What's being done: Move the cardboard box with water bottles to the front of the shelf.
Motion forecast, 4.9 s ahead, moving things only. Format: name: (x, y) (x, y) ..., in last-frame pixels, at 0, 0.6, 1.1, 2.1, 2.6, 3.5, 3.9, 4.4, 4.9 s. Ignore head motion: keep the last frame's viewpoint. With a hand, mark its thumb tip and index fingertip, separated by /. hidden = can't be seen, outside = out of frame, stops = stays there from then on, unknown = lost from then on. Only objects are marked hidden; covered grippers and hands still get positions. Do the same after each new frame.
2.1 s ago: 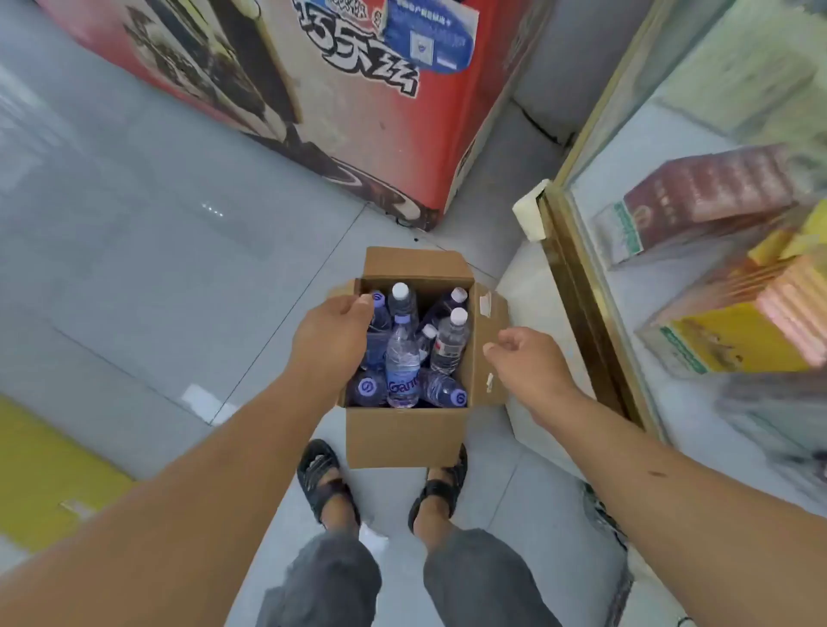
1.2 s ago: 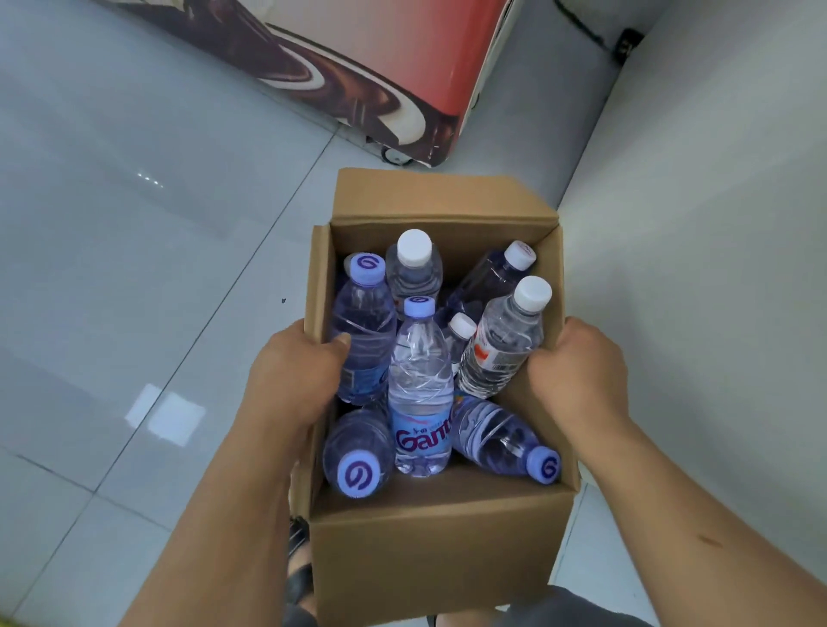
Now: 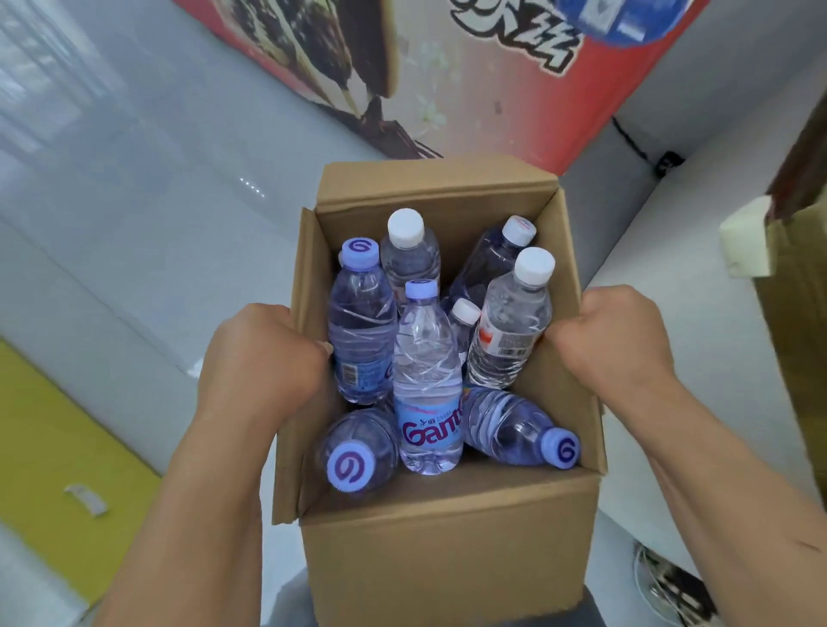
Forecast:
open cardboard box: (442, 368) (19, 14) outside outside outside outside outside outside outside
left hand: (317, 337)/(296, 350) outside outside outside outside outside outside outside outside
right hand: (565, 323)/(581, 338) outside outside outside outside outside outside outside outside

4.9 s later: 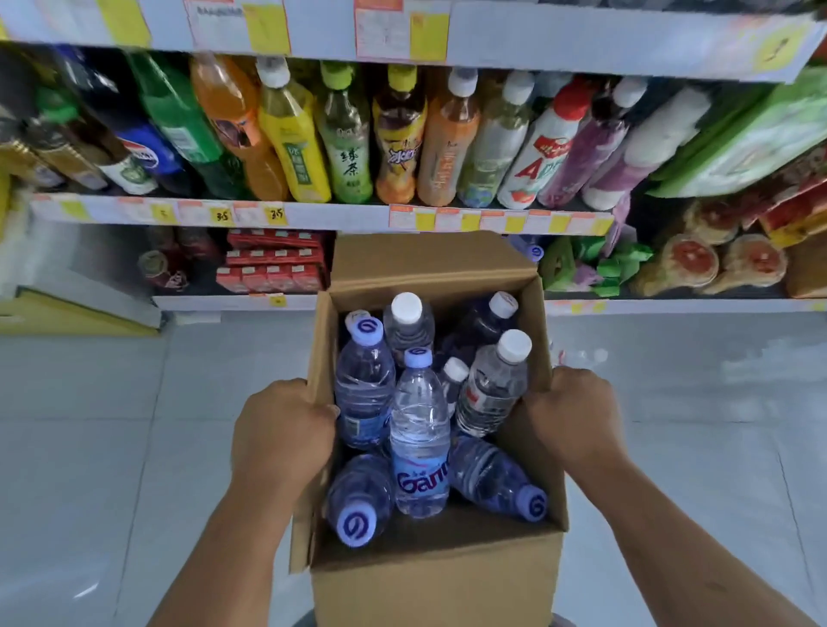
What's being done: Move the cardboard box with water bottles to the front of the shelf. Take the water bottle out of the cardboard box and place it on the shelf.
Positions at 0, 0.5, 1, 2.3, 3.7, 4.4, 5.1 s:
open cardboard box: (434, 427) (433, 398) (430, 399) (431, 406) stops
left hand: (322, 409)/(312, 426) (360, 388)/(357, 401) (356, 373)/(353, 388) unknown
right hand: (541, 394)/(549, 412) (506, 375)/(510, 385) (503, 373)/(506, 380) unknown

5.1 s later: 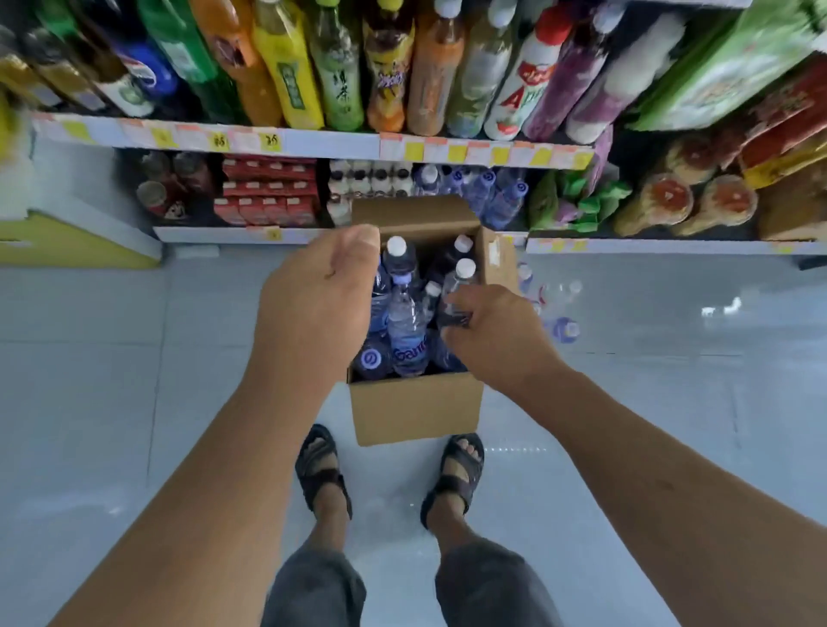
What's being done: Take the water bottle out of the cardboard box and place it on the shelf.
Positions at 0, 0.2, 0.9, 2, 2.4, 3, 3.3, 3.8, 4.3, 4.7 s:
Ganten water bottle with blue cap: (373, 358) (373, 358) (380, 313) hidden hidden hidden hidden hidden hidden hidden
left hand: (363, 227)/(380, 239) (352, 263)/(362, 294) (341, 210)/(379, 251) unknown
right hand: (454, 330)/(450, 320) (376, 372)/(375, 339) (392, 303)/(400, 295) unknown

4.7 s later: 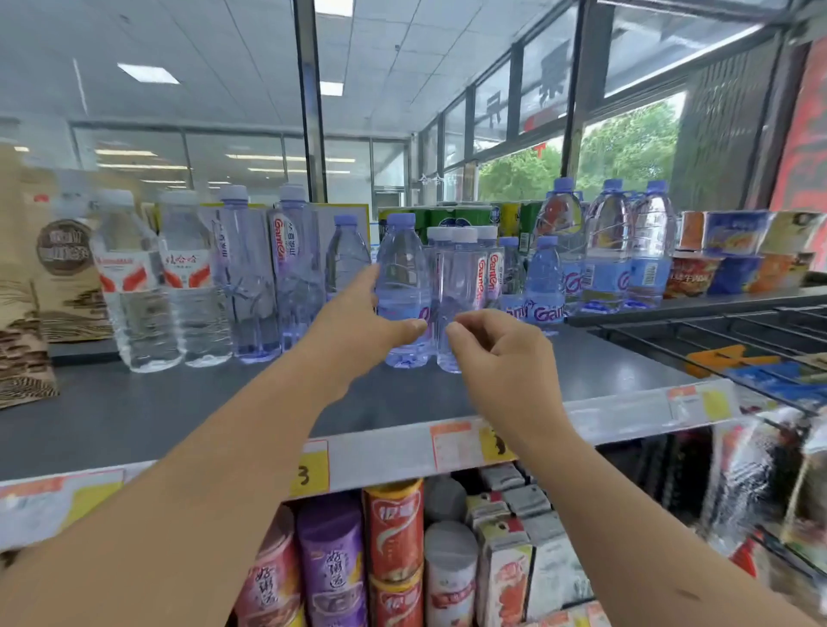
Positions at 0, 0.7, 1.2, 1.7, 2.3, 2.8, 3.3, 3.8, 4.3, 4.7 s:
Ganten water bottle with blue cap: outside outside outside outside outside outside (451, 406) (327, 305) (349, 306) (353, 299)
left hand: (427, 321)/(391, 258) outside outside outside outside unknown
right hand: (454, 324)/(446, 329) outside outside outside outside unknown

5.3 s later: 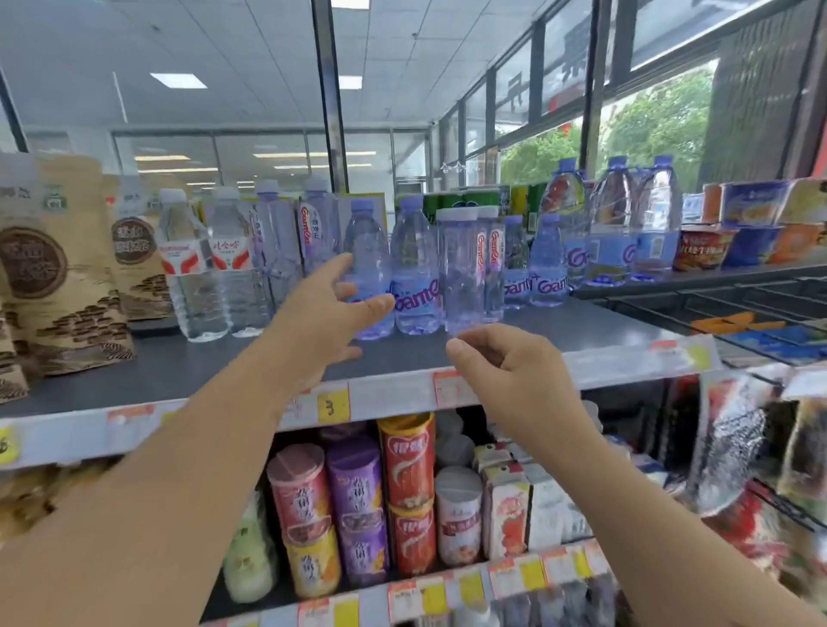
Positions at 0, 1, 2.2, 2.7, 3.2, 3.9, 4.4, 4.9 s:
Wahaha water bottle with red and white label: outside outside outside outside outside (378, 534) (379, 453) (200, 359)
left hand: (391, 297)/(352, 256) outside outside outside outside/(509, 604) outside/(391, 525) (419, 577)/(383, 436) (228, 456)/(218, 347)
right hand: (453, 342)/(455, 347) outside outside outside/(594, 606) outside/(474, 579) (317, 608)/(363, 480) (373, 471)/(366, 392) (130, 437)/(177, 356)

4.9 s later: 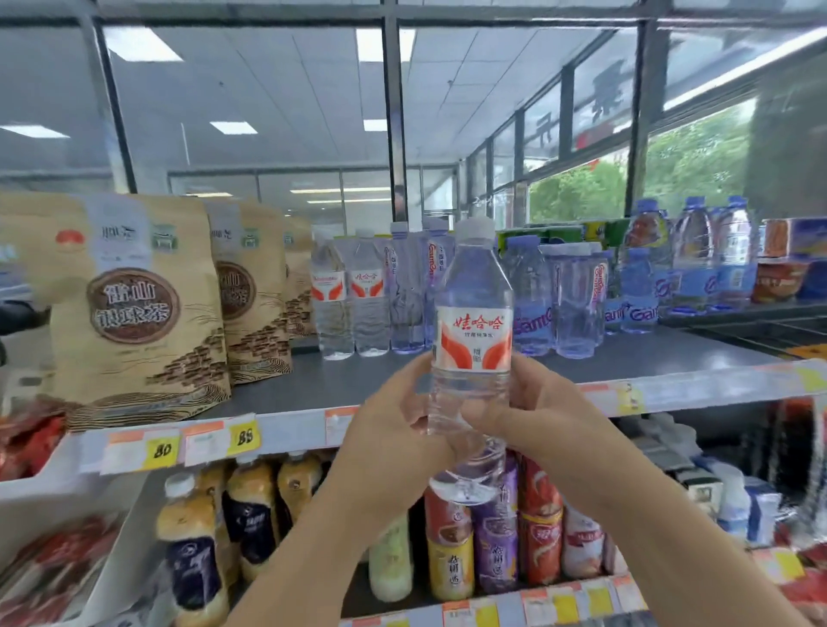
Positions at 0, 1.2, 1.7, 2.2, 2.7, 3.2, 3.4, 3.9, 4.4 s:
Wahaha water bottle with red and white label: (470, 362) (361, 304) (365, 299) stops
left hand: (482, 439)/(461, 355) (375, 348)/(375, 309) (378, 332)/(373, 317) (333, 308)/(322, 293) (351, 331)/(346, 304) (353, 327)/(312, 287) (342, 331)/(327, 297) (345, 325)/(315, 291) (339, 327)/(327, 297)
right hand: (458, 414)/(453, 359) (354, 341)/(353, 313) (369, 336)/(362, 329) (366, 327)/(366, 319) (368, 328)/(363, 321) (368, 326)/(366, 321) stops

